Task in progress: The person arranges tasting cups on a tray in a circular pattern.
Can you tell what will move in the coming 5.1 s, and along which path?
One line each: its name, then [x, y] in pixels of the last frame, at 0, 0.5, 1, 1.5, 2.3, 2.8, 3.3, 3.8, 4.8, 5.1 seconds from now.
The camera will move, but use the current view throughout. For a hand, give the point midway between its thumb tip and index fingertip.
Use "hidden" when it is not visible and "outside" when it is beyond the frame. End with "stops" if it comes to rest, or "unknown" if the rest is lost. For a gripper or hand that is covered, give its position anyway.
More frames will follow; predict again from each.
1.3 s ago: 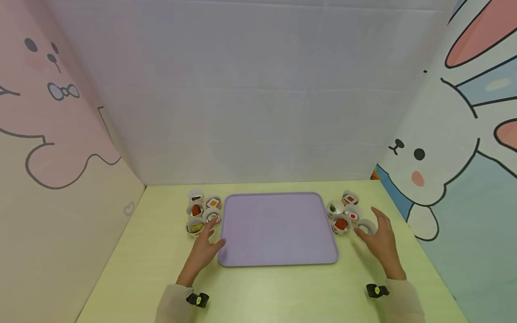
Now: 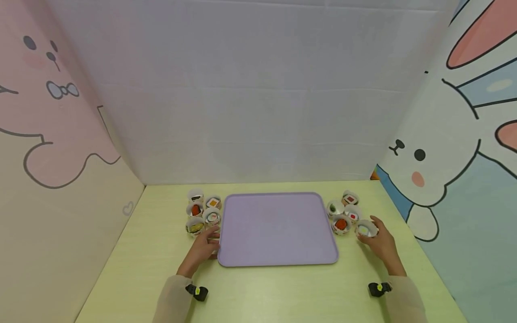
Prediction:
white cup with pale green sushi: [366, 230] [367, 229] [371, 224] [367, 212] [336, 199] [313, 194] [297, 192] [284, 193] [274, 197] [274, 199]
right hand: [364, 226] [365, 228] [369, 223] [362, 209] [333, 195] [310, 191] [294, 191] [281, 192] [272, 196] [271, 197]

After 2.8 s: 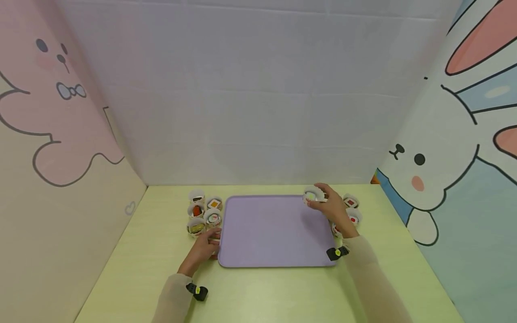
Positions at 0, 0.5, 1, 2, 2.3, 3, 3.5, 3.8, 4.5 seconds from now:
white cup with pale green sushi: [313, 196] [298, 194] [284, 195] [275, 199] stops
right hand: [311, 193] [294, 193] [282, 194] [272, 198] [272, 198] [275, 196] [285, 192] [293, 191] [328, 193]

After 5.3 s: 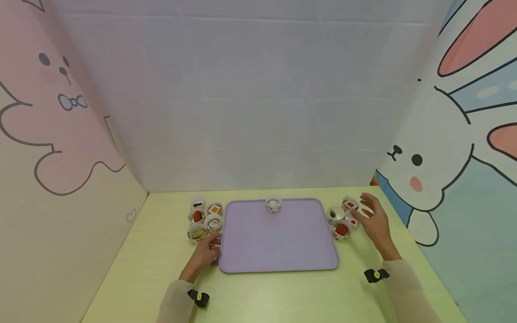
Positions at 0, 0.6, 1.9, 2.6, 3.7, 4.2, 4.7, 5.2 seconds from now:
white cup with red-centered sushi: [353, 221] [353, 221] [353, 220] [354, 220] [367, 213] [359, 204] [344, 200] [326, 199]
right hand: [356, 201] [362, 213] [353, 218] [352, 218] [365, 210] [358, 202] [343, 197] [324, 197]

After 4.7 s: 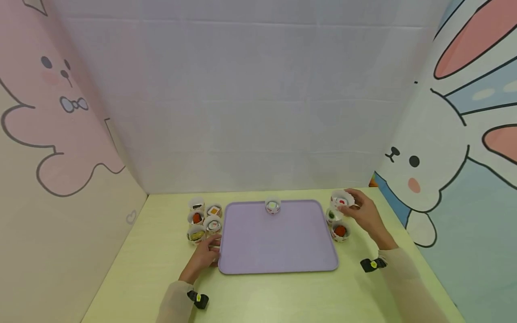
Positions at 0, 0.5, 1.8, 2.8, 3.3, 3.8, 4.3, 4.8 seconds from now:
white cup with red-centered sushi: [343, 201] [325, 200] [295, 207] [289, 212] stops
right hand: [341, 198] [323, 198] [293, 205] [287, 210] [286, 210] [286, 207] [285, 198] [288, 192]

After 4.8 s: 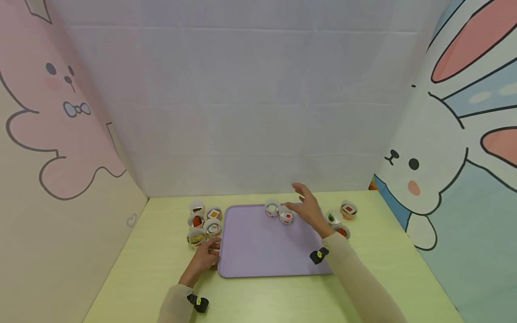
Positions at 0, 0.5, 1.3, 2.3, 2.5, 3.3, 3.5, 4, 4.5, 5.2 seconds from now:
right hand: [288, 194] [299, 190] [326, 199] [348, 216] [348, 219] [340, 228] [338, 231] [338, 233] [337, 233] [342, 235]

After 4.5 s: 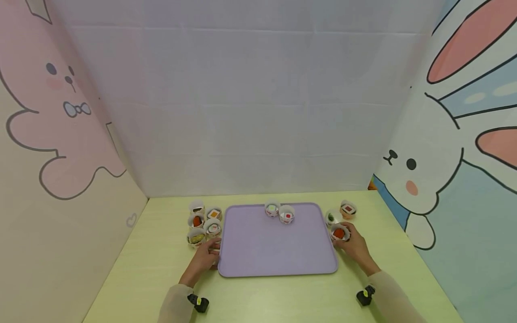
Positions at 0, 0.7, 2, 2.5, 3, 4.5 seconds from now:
white cup with orange-red roe sushi: [340, 234] [345, 236] [357, 220] [344, 216] [326, 217] [299, 224]
right hand: [337, 233] [342, 235] [354, 218] [341, 214] [324, 216] [296, 223]

